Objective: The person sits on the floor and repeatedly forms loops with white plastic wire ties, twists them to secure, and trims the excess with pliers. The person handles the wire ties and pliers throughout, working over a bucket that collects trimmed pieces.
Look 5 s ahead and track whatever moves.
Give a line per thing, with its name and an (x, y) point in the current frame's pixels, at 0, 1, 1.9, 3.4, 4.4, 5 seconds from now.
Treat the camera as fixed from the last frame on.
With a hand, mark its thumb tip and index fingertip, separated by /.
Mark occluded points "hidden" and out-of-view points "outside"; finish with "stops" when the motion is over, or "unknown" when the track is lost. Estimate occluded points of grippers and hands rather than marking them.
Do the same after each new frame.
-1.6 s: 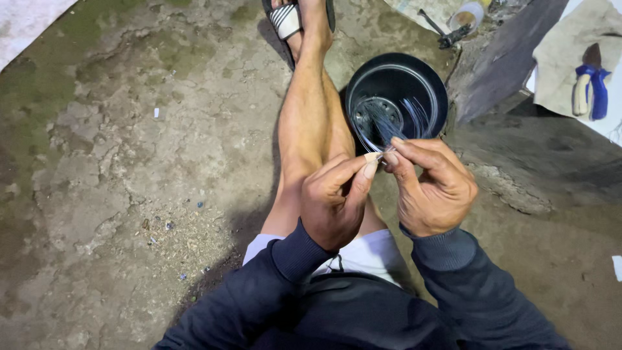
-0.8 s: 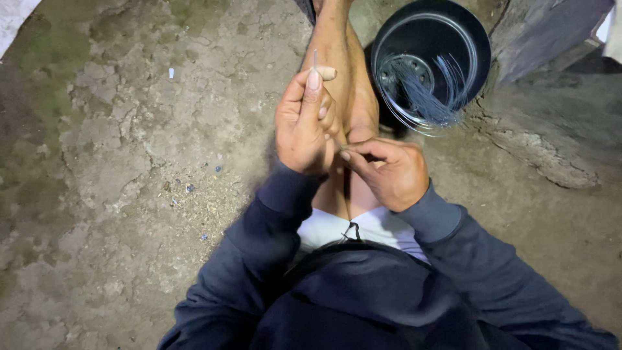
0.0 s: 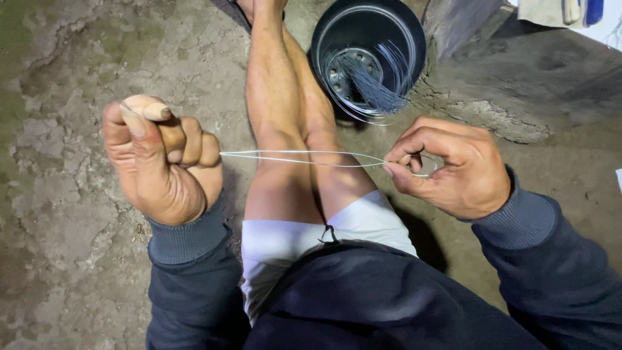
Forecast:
looped white wire tie: (306, 157) (313, 158) (318, 159) (358, 181) (361, 172) (367, 144)
left hand: (133, 122)/(163, 126) (351, 172)/(344, 155) (347, 172)/(347, 170) (372, 198)/(362, 218) (367, 188)/(362, 201) (363, 169)/(351, 125)
right hand: (389, 169)/(392, 157) (360, 162)/(357, 164) (361, 172)/(357, 176) (394, 220)/(378, 202) (377, 182)/(377, 179) (412, 132)/(407, 143)

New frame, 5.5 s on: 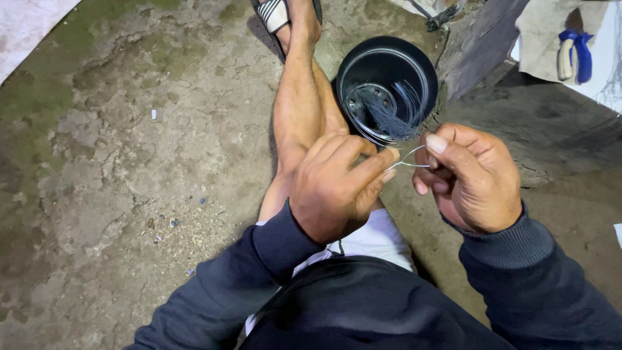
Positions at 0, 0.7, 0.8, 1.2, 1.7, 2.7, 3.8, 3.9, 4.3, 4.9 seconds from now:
looped white wire tie: (404, 161) (443, 149) (452, 148) (402, 135) (339, 174) (342, 170) (335, 136) (338, 123) (361, 107) (378, 125)
thin straight wire tie: hidden hidden hidden hidden hidden (422, 124) (420, 105) (406, 106) (370, 131) (378, 127)
left hand: (392, 175)/(394, 154) (358, 187)/(367, 182) (336, 194)/(344, 186) (294, 193)/(281, 147) (328, 187)/(333, 176) (336, 180)/(336, 176) (321, 151)/(322, 141) (325, 138)/(325, 128) (350, 124)/(350, 114) (365, 140)/(368, 132)
right hand: (438, 139)/(437, 163) (534, 95)/(559, 127) (555, 84)/(579, 121) (495, 102)/(487, 130) (361, 151)/(355, 164) (423, 104)/(430, 103) (536, 79)/(534, 82) (514, 93)/(511, 93) (393, 129)/(397, 120) (405, 117)/(400, 111)

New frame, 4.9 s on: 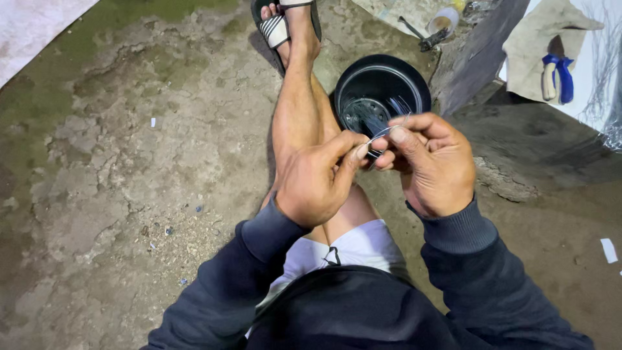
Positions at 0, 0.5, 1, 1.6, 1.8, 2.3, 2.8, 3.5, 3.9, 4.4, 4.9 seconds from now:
looped white wire tie: (375, 137) (357, 143) (339, 162) (346, 172) (348, 173) (345, 174) (346, 178) (334, 170) (346, 196) (344, 182) (344, 179)
thin straight wire tie: (375, 139) (361, 146) (343, 163) hidden hidden hidden hidden hidden hidden hidden hidden
left hand: (362, 151)/(365, 143) (346, 154)/(342, 142) (326, 181)/(325, 155) (334, 183)/(331, 178) (336, 185)/(335, 180) (333, 186)/(334, 181) (331, 191)/(333, 185) (321, 181)/(322, 178) (327, 204)/(331, 198) (327, 190)/(327, 181) (322, 193)/(327, 184)
right hand: (400, 130)/(396, 124) (383, 133)/(381, 137) (361, 151)/(362, 159) (376, 159)/(360, 166) (372, 159)/(360, 165) (359, 170)/(357, 170) (355, 175)/(356, 176) (331, 194)/(332, 191) (352, 186)/(348, 183) (346, 204)/(339, 206) (344, 197)/(338, 206)

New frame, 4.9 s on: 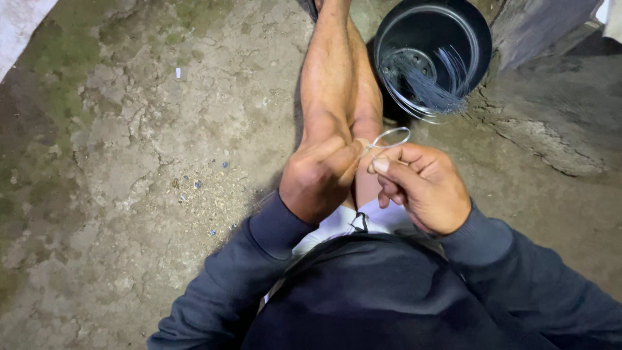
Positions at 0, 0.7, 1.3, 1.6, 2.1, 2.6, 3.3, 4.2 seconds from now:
looped white wire tie: (381, 142) (391, 176) (375, 151) (368, 157) (377, 181) (364, 165) (380, 174) (373, 175)
left hand: (355, 157)/(361, 147) (364, 183)/(371, 173) (346, 175)/(356, 158) (351, 169)/(350, 167) (360, 185)/(360, 179) (353, 171)/(350, 171) (357, 186)/(352, 188) (366, 182)/(362, 189)
right hand: (379, 162)/(371, 172) (393, 161)/(391, 166) (376, 168)/(367, 175) (374, 177)/(375, 169) (372, 167)/(367, 176) (371, 170)/(370, 153) (379, 184)/(371, 178) (386, 178)/(384, 170)

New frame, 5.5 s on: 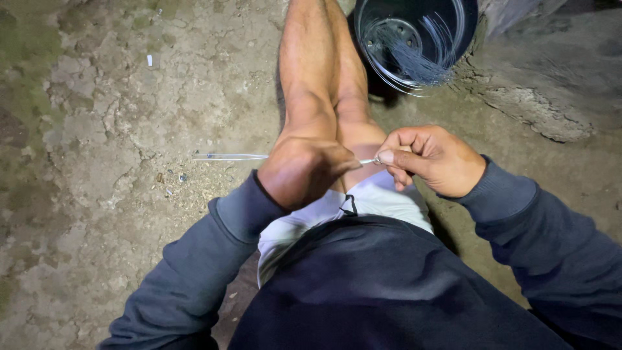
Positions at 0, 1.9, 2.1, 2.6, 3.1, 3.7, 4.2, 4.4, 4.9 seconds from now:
looped white wire tie: (362, 161) (350, 47) (358, 54) (377, 78) (380, 78) (375, 85) (377, 85) (372, 81) (385, 84)
pliers with blue and cream handles: hidden hidden (447, 104) (384, 146) (380, 147) (379, 152) (383, 151) (382, 154) (386, 159)
left hand: (351, 167)/(352, 164) (327, 113)/(324, 109) (328, 118)/(327, 112) (332, 133)/(333, 125) (333, 134)/(332, 134) (342, 137)/(338, 134) (339, 132)/(338, 131) (341, 134)/(339, 131) (348, 136)/(353, 140)
right hand: (385, 156)/(382, 167) (591, 6)/outside (440, 122)/(436, 121) (381, 167)/(374, 158) (379, 167)/(378, 158) (377, 171)/(381, 167) (383, 174)/(372, 167) (380, 176)/(372, 167) (382, 179)/(384, 172)

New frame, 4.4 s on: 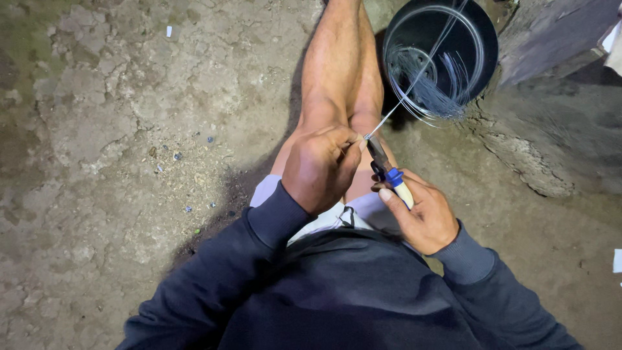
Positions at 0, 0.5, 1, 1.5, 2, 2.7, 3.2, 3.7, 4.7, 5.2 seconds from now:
looped white wire tie: (400, 101) (411, 107) (411, 114) (416, 118) (417, 119) (427, 115) (432, 117) (436, 113) stops
pliers with blue and cream handles: (391, 173) (393, 178) (394, 181) (397, 184) (398, 183) (402, 180) (403, 183) (400, 182) (405, 184) (404, 186)
left hand: (359, 146)/(358, 142) (365, 149)/(367, 154) (361, 150)/(368, 159) (363, 153)/(370, 163) (363, 153)/(369, 164) (365, 166)/(371, 149) (364, 163)/(370, 149) (367, 159)/(371, 158) (374, 153)/(383, 163) (370, 153)/(382, 167)
right hand: (384, 194)/(377, 184) (386, 197)/(388, 190) (385, 196)/(384, 187) (388, 203)/(377, 193) (386, 199)/(384, 192) (392, 192)/(393, 184) (394, 200)/(382, 194) (389, 199)/(388, 189) (391, 200)/(388, 193) (393, 203)/(396, 199)

